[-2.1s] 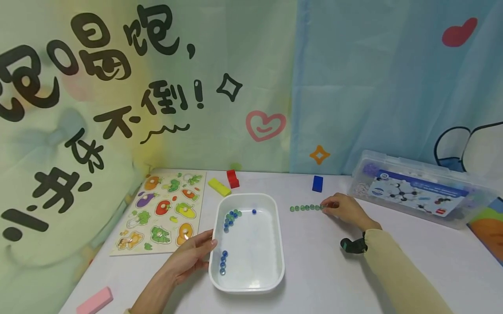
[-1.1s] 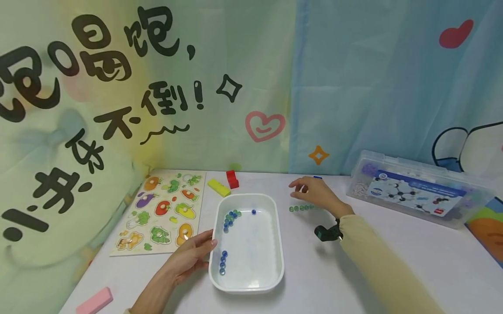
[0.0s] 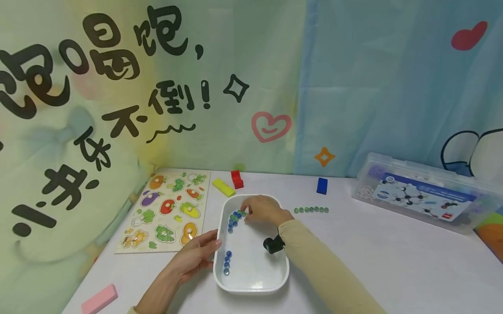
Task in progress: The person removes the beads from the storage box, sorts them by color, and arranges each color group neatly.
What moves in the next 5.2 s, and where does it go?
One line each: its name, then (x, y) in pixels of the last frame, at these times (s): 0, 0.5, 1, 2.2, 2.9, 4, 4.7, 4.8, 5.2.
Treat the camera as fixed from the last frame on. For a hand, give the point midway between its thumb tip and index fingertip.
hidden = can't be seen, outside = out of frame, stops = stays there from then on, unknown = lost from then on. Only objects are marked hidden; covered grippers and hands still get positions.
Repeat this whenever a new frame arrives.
green glass bead: hidden (245, 215) (244, 208) (332, 209) (331, 210) hidden (332, 210) stops
right hand: (249, 215) (251, 218) (251, 207) (335, 209) (334, 210) (272, 190) (243, 220) stops

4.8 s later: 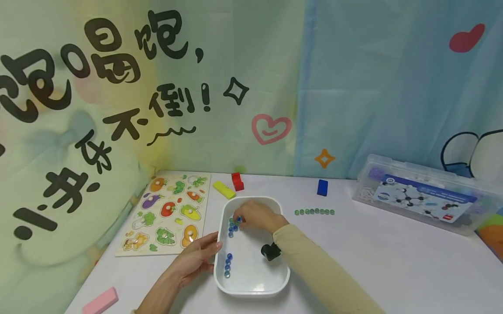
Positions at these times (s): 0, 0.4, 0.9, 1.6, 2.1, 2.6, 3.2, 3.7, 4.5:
green glass bead: hidden (237, 221) (253, 204) (336, 200) (338, 211) stops
right hand: (243, 223) (244, 225) (259, 204) (339, 200) (341, 211) (341, 212) (341, 210) (305, 191) (242, 218)

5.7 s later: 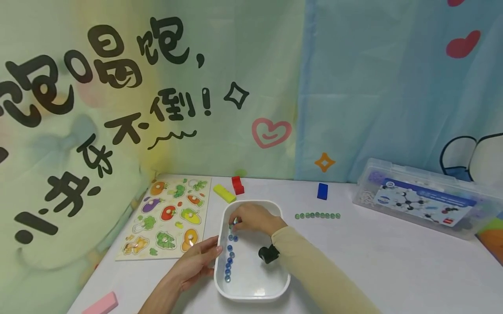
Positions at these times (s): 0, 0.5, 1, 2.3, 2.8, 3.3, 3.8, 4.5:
green glass bead: (233, 224) (279, 198) (336, 206) (344, 215) stops
right hand: (239, 225) (285, 199) (338, 207) (347, 213) (313, 199) (247, 212) (241, 222) (240, 225)

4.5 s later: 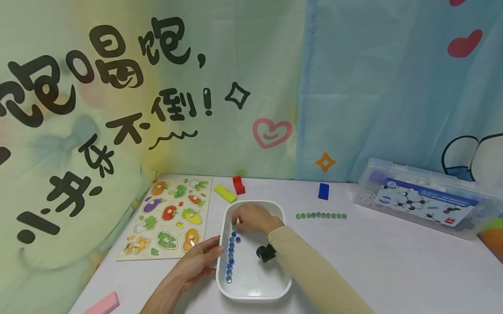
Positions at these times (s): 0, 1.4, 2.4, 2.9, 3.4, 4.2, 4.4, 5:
green glass bead: (234, 227) (352, 217) stops
blue glass bead: hidden (234, 232) (234, 232) (234, 232) (234, 232) (234, 235) (234, 235) (245, 215)
right hand: (241, 225) (354, 216) (353, 216) (334, 197) (261, 203) (240, 235) (240, 235) (251, 216)

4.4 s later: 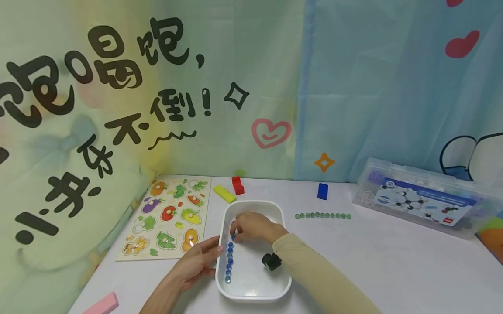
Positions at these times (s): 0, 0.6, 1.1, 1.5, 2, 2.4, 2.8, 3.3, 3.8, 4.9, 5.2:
blue glass bead: (233, 235) (244, 215) (289, 214) (299, 230) (299, 233) stops
blue glass bead: hidden (230, 245) (230, 245) (230, 245) (230, 245) (230, 245) (230, 245) (230, 245) (230, 245) (241, 224) (269, 211)
right hand: (239, 236) (250, 216) (294, 215) (303, 229) (305, 232) (305, 231) (299, 220) (253, 216) (240, 240) (248, 224) (275, 213)

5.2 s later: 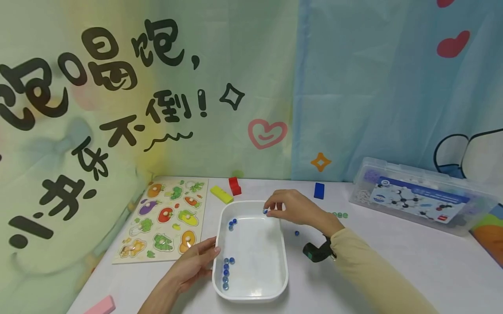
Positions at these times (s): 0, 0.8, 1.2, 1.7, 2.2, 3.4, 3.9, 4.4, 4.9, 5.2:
blue glass bead: (266, 211) (302, 232) stops
blue glass bead: (232, 260) (232, 260) (232, 260) (232, 260) (232, 260) (230, 231) (231, 235) (250, 215) (297, 222) (307, 231)
right hand: (272, 213) (307, 231) (307, 232) (306, 223) (261, 216) (239, 231) (238, 234) (258, 216) (303, 219) (313, 228)

